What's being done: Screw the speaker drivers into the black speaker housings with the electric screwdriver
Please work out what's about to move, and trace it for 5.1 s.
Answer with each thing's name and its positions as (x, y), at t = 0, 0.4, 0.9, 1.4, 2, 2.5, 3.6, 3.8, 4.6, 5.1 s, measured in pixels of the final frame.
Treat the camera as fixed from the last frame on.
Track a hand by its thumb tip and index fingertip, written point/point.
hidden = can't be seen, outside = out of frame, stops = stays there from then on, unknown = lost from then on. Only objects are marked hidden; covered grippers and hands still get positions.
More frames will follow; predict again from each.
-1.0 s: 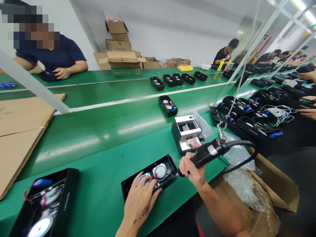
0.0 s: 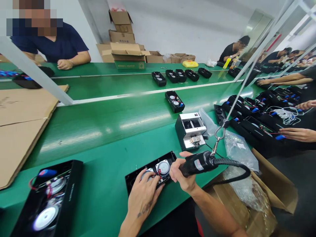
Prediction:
black electric screwdriver: (195, 165) (193, 164) (203, 163) (229, 181) (222, 192) (207, 167) (206, 170) (209, 172) (196, 167) (201, 171)
left hand: (160, 181)/(160, 182) (160, 181)/(160, 182) (164, 183)/(165, 176) (167, 194)/(170, 190) (168, 193)/(168, 183) (165, 182)/(164, 179) (164, 180)/(164, 179) (163, 180)/(165, 182) (160, 180)/(161, 178) (162, 181)/(164, 176)
right hand: (172, 168)/(180, 156) (173, 168)/(180, 157) (182, 167)/(186, 158) (203, 176)/(209, 162) (196, 184)/(207, 169) (186, 166)/(186, 175) (184, 170)/(192, 159) (184, 172)/(194, 161) (176, 168)/(183, 158) (181, 171)/(189, 161)

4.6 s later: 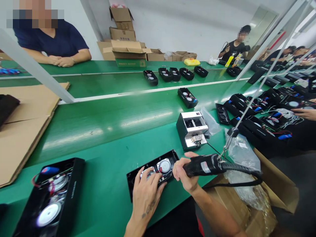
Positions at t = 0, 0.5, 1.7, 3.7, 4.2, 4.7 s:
black electric screwdriver: (199, 166) (205, 170) (200, 169) (203, 139) stops
black speaker housing with two drivers: (155, 173) (154, 173) (154, 174) (148, 99) (142, 101) (142, 101)
black speaker housing with two drivers: (54, 197) (54, 197) (54, 197) (54, 197) (54, 197) (70, 193)
left hand: (162, 179)/(162, 177) (163, 179)/(166, 175) (164, 178)/(164, 174) (151, 111)/(148, 112) (130, 144)/(130, 138) (74, 223)/(82, 213)
right hand: (177, 167)/(185, 156) (183, 170)/(191, 160) (178, 168)/(186, 158) unknown

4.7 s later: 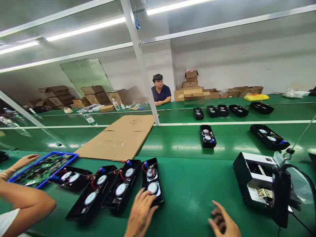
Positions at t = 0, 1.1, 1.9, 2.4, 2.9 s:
black speaker housing with two drivers: (152, 180) (207, 204) (209, 206) (208, 206) (208, 193)
left hand: (152, 202)/(157, 198) (194, 208)/(195, 211) (200, 217)/(200, 211) (200, 222)/(202, 213) (203, 202)/(197, 197)

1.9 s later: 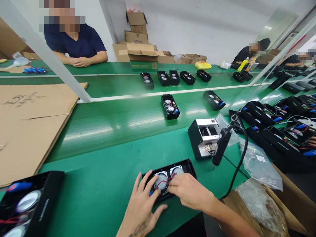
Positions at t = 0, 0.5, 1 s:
black speaker housing with two drivers: (169, 180) (169, 180) (169, 173)
left hand: (161, 198)/(161, 192) (162, 197)/(163, 189) (163, 182)/(157, 179)
right hand: (176, 191)/(170, 194) (175, 195)/(170, 195) (167, 182)/(158, 171)

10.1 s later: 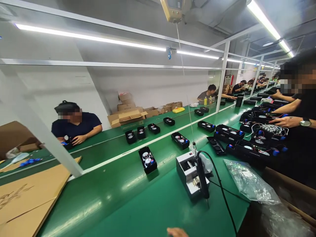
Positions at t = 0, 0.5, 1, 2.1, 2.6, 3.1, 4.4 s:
black speaker housing with two drivers: hidden outside outside outside (176, 231) (166, 233) (166, 236)

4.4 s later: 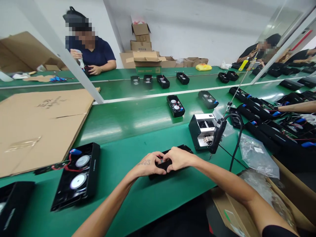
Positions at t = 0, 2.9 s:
left hand: (165, 173)/(158, 172) (165, 172)/(166, 172)

